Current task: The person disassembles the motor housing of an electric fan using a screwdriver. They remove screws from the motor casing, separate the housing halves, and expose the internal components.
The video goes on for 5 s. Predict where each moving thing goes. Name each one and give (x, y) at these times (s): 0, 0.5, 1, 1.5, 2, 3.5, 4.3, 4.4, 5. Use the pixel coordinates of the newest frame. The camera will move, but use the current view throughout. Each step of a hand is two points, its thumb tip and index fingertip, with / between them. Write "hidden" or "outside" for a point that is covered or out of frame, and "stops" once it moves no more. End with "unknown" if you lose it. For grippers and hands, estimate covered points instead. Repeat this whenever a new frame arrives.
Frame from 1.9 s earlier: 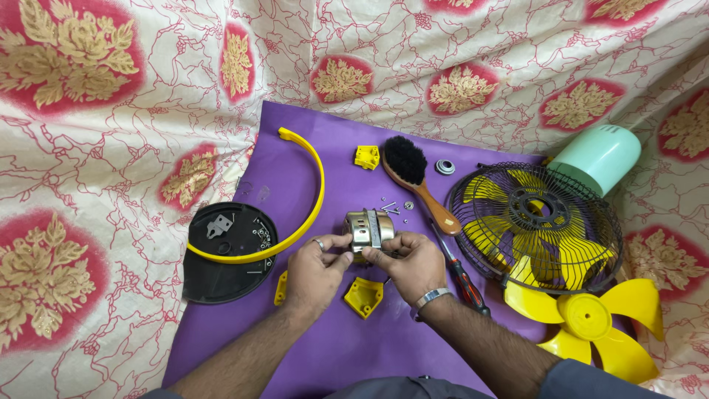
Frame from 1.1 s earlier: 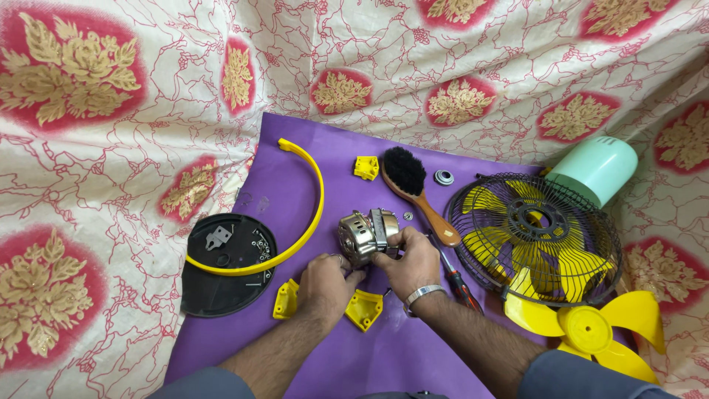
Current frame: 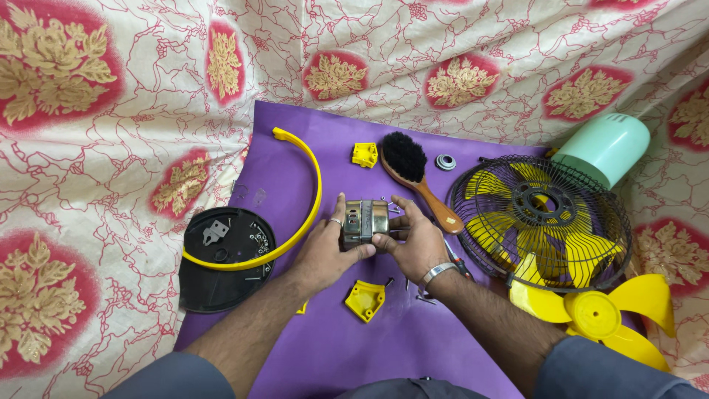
silver metal fan motor: (366, 222) (370, 227) (377, 232) (373, 226) (373, 228) (369, 227) stops
tiny metal nut: hidden (355, 261) (355, 261) (355, 261) (355, 261) (346, 241) hidden hidden hidden
left hand: (371, 251)/(336, 196) (361, 221)/(348, 198) (375, 232)/(361, 202) (366, 220)/(354, 211) (365, 222)/(356, 219) (344, 239)/(340, 240) (355, 236)/(352, 237) stops
right hand: (377, 240)/(394, 198) (381, 247)/(388, 198) (383, 269)/(392, 199) (380, 261)/(373, 184) (383, 245)/(366, 201) (364, 249)/(359, 204) (359, 247)/(357, 201) (360, 249)/(356, 200) (385, 243)/(355, 200)

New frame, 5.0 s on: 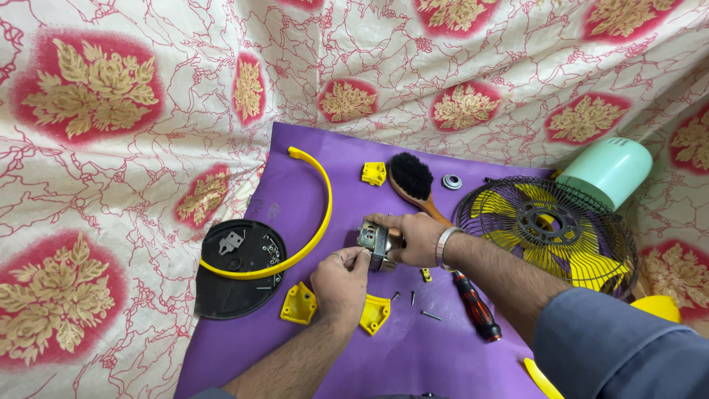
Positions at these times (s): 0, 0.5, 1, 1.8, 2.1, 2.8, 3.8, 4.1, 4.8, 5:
red and black screwdriver: (464, 287) (464, 287) (464, 287) (472, 278) (470, 298) (471, 312) (464, 304) (462, 304) (469, 274) (466, 269)
left hand: (365, 252)/(361, 252) (371, 255)/(364, 249) (391, 262)/(373, 255) (380, 263)/(368, 256) stops
right hand: (395, 259)/(366, 218) (387, 260)/(365, 215) (391, 260)/(368, 207) (464, 317)/(469, 280) (469, 315)/(477, 290) (473, 321)/(461, 298) (468, 317)/(456, 296) (467, 318)/(455, 295) (501, 258)/(508, 263) (503, 253)/(511, 256)

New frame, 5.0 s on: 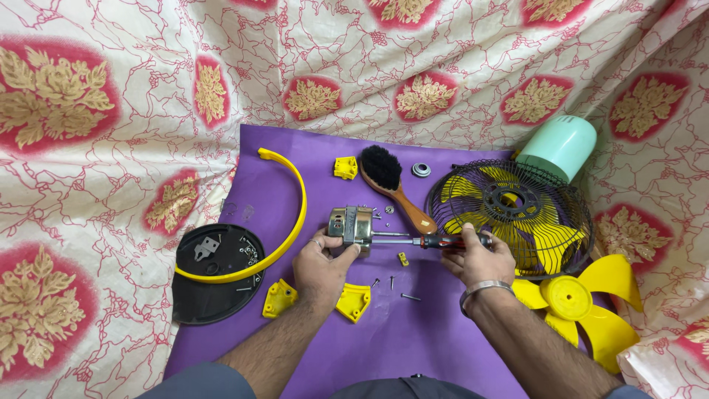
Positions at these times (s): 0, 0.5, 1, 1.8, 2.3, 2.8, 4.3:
red and black screwdriver: (429, 241) (430, 226) stops
right hand: (470, 229)/(478, 231) (467, 210)/(491, 212) (460, 214)/(491, 219) (463, 220)/(494, 226) (462, 219)/(494, 215) (465, 224)/(493, 225) (463, 218)/(493, 222)

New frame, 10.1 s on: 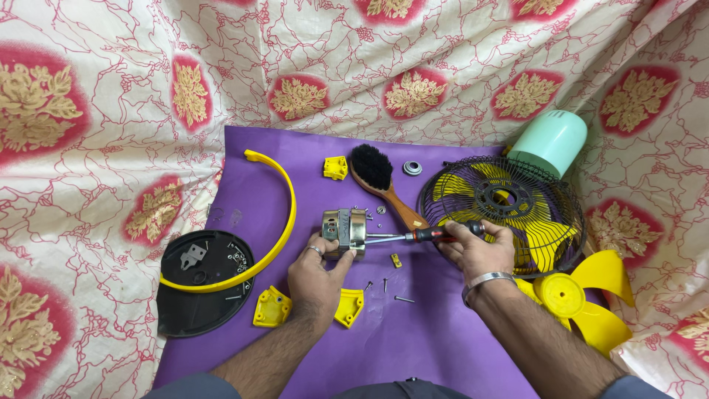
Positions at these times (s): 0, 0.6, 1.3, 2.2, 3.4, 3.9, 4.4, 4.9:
right hand: (452, 224)/(480, 223) (453, 214)/(479, 209) (448, 216)/(478, 215) (449, 218)/(479, 213) (450, 226)/(478, 221) (448, 224)/(478, 223) (452, 219)/(477, 218) (443, 210)/(477, 202)

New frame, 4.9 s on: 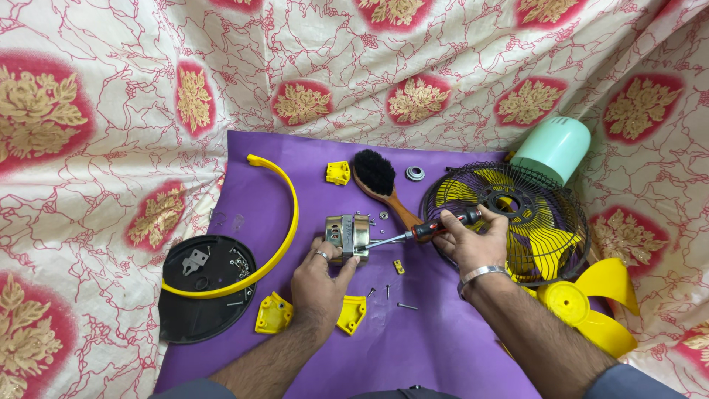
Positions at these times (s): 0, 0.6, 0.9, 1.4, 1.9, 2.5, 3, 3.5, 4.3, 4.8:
red and black screwdriver: (421, 231) (419, 256) (419, 261) (417, 269) (414, 269) (413, 272) (413, 275) (412, 276) stops
right hand: (445, 216)/(479, 208) (446, 255)/(472, 251) (438, 280)/(451, 262) (431, 284)/(450, 275) (427, 289)/(437, 282) (424, 293)/(432, 281) (420, 292)/(431, 284) (422, 297)/(432, 288) (423, 304)/(433, 283) (428, 290)/(428, 284)

